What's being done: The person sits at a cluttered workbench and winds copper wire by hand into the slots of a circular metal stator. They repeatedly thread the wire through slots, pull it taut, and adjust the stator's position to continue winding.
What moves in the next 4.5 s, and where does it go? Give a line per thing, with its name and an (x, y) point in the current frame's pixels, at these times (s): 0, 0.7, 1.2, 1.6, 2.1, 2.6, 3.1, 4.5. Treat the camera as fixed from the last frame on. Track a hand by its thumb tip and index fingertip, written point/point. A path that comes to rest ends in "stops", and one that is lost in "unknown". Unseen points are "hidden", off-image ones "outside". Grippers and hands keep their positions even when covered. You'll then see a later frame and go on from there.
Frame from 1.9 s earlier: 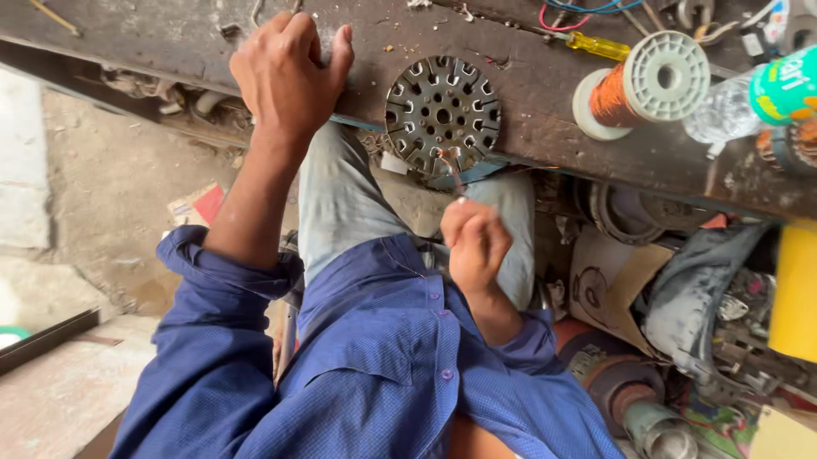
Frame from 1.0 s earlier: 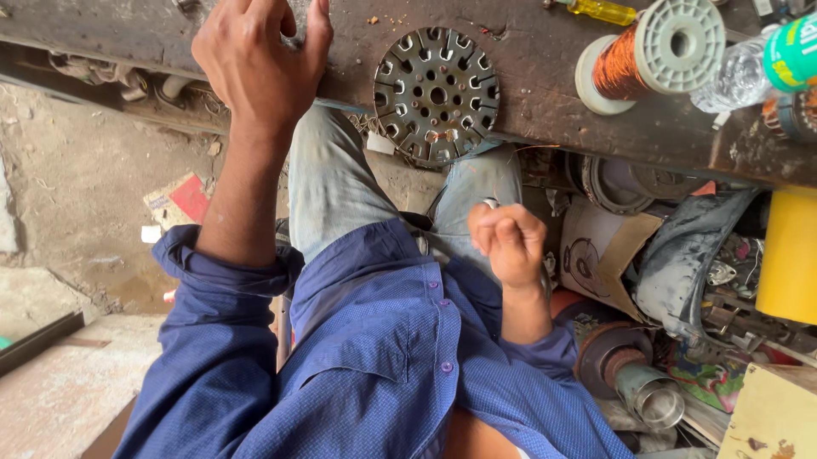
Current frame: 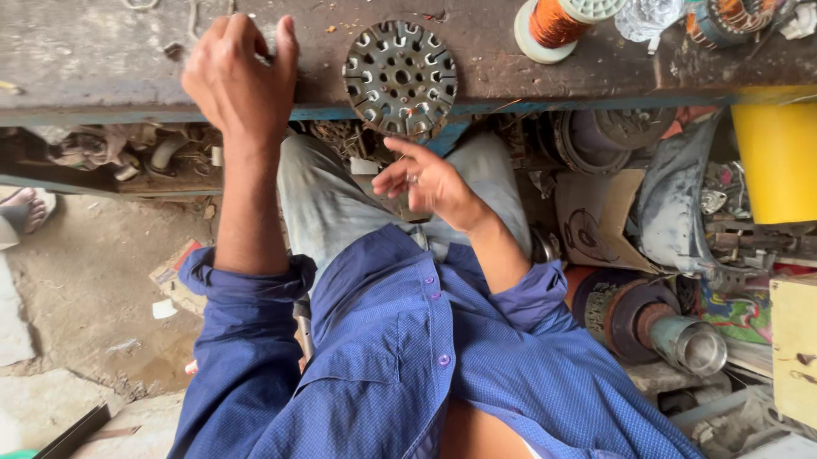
thin copper wire strand: (406, 133) (409, 153) (388, 156) (415, 151) (429, 171) (399, 163) (400, 141) (403, 150)
left hand: (285, 31)/(258, 56) (273, 34)/(253, 62) (272, 33)/(253, 53) (269, 31)/(253, 53) (264, 34)/(251, 60) stops
right hand: (413, 194)/(394, 151) (441, 161)/(414, 169) (380, 199)/(372, 202) (444, 182)/(431, 192) (435, 230)/(415, 229) (395, 203)/(385, 201) (401, 164)/(381, 167) (402, 185)/(386, 179)

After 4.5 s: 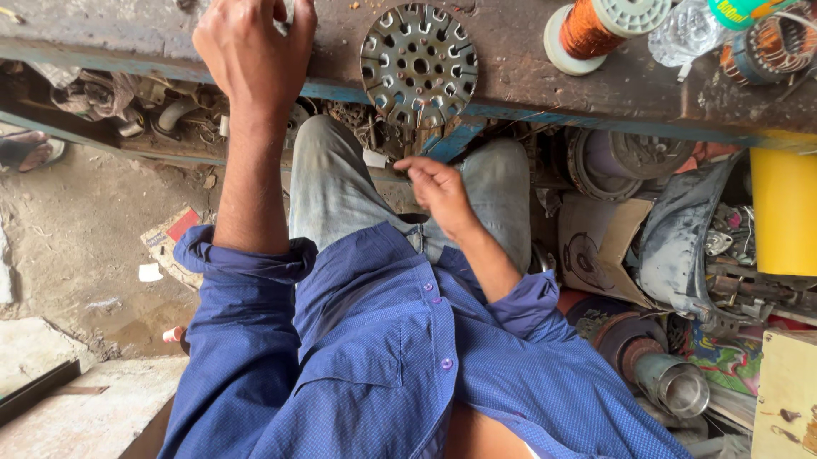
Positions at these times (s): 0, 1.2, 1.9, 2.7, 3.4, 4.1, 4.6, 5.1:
round slotted metal stator: (419, 65) (419, 65) (419, 65) (419, 65) (419, 65) (435, 75) stops
thin copper wire strand: (416, 138) (412, 136) (456, 138) (448, 114) (469, 117) (436, 156) (445, 120) (454, 119)
left hand: outside/(277, 16) (294, 6)/(281, 16) (296, 2)/(281, 11) (300, 1)/(285, 13) outside/(301, 17) (448, 92)/(423, 97) (445, 86)/(420, 91) (445, 82)/(422, 89)
right hand: (410, 174)/(395, 166) (398, 164)/(401, 172) (489, 191)/(495, 204) (509, 136)/(504, 154) (524, 157)/(514, 160) (467, 145)/(459, 151) (450, 145)/(446, 142) (460, 144)/(447, 140)

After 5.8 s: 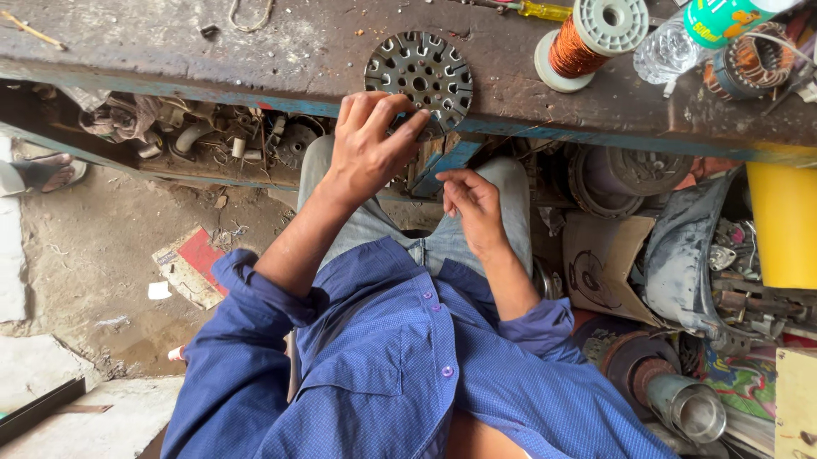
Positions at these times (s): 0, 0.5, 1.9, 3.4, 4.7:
round slotted metal stator: (419, 84) (425, 43) (428, 78) stops
thin copper wire strand: (444, 145) (454, 101) (442, 135) (427, 159) (430, 139)
left hand: (416, 140)/(424, 111) (422, 51)/(403, 22) (444, 140)/(439, 106) (413, 144)/(427, 110) (429, 149)/(426, 112)
right hand: (449, 183)/(438, 179) (487, 177)/(466, 168) (467, 146)/(451, 141) (420, 186)/(407, 175) (444, 145)/(436, 144)

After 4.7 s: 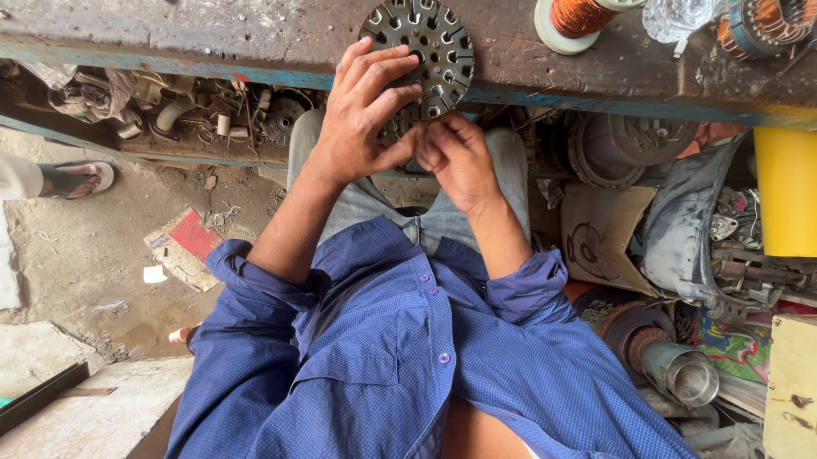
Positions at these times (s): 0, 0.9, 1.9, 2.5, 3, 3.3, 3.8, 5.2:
thin copper wire strand: (423, 120) (425, 125) (425, 140) (442, 136) (441, 158) (418, 152) (472, 150) (450, 154)
right hand: (438, 126)/(429, 125) (425, 150)/(413, 139) (415, 164)/(409, 148) (471, 160)/(459, 150) (447, 193)/(433, 185) (410, 186)/(400, 178) (516, 197)/(504, 188) (498, 242)/(484, 241)

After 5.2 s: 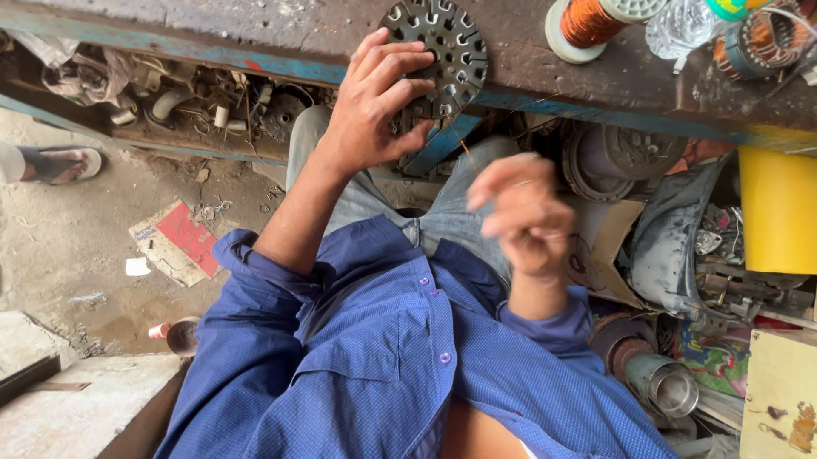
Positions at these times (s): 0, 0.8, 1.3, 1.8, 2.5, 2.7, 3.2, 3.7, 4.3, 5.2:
round slotted metal stator: (430, 57) (431, 57) (437, 58) (431, 56) (437, 58) (439, 58) (440, 55) (440, 54) (447, 54) (432, 56)
thin copper wire strand: (463, 147) (414, 156) (434, 149) (462, 148) (454, 158) (418, 169) (417, 163) (479, 149) (482, 120) (436, 155)
left hand: (424, 125)/(427, 90) (438, 124)/(429, 89) (417, 123)/(432, 89) (434, 124)/(430, 85) (434, 126)/(436, 87) (434, 128)/(441, 90) (426, 124)/(439, 88) (438, 126)/(441, 90) (445, 122)/(447, 86) (443, 140)/(441, 123)
right hand: (507, 236)/(493, 235) (437, 201)/(438, 225) (442, 182)/(446, 200) (482, 177)/(482, 190) (474, 233)/(475, 239) (398, 230)/(410, 242) (414, 198)/(415, 210) (531, 163)/(517, 183) (579, 150)/(544, 177) (472, 205)/(459, 214)

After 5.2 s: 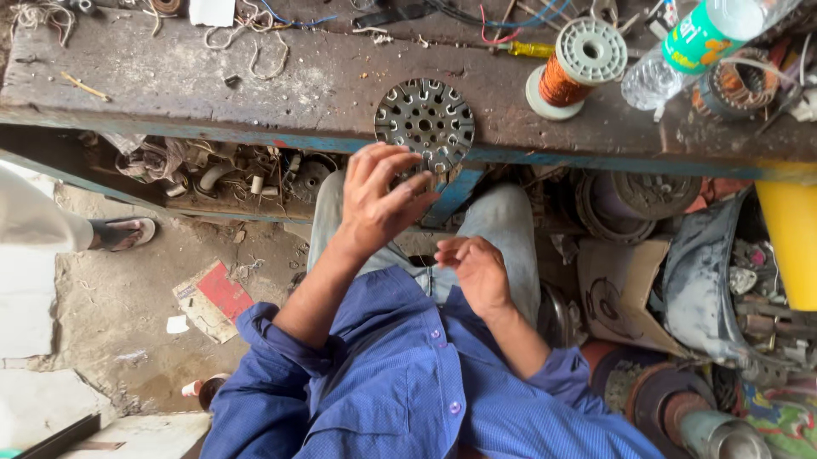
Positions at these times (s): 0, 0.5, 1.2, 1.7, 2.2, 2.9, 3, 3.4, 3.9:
thin copper wire strand: (435, 204) (422, 209) (422, 190) (424, 187) (433, 194) (451, 169) (445, 178) (458, 174) (457, 180)
left hand: (433, 192)/(428, 178) (417, 201)/(413, 181) (419, 194)/(428, 178) (420, 241)/(429, 220) (425, 232)/(418, 213) (422, 181)/(404, 101) stops
right hand: (473, 248)/(461, 257) (446, 244)/(429, 252) (449, 227)/(439, 219) (547, 166)/(538, 156) (475, 185)/(447, 190) (495, 186)/(470, 191) (490, 184)/(467, 195) (512, 204)/(493, 229) (534, 181)/(511, 206)

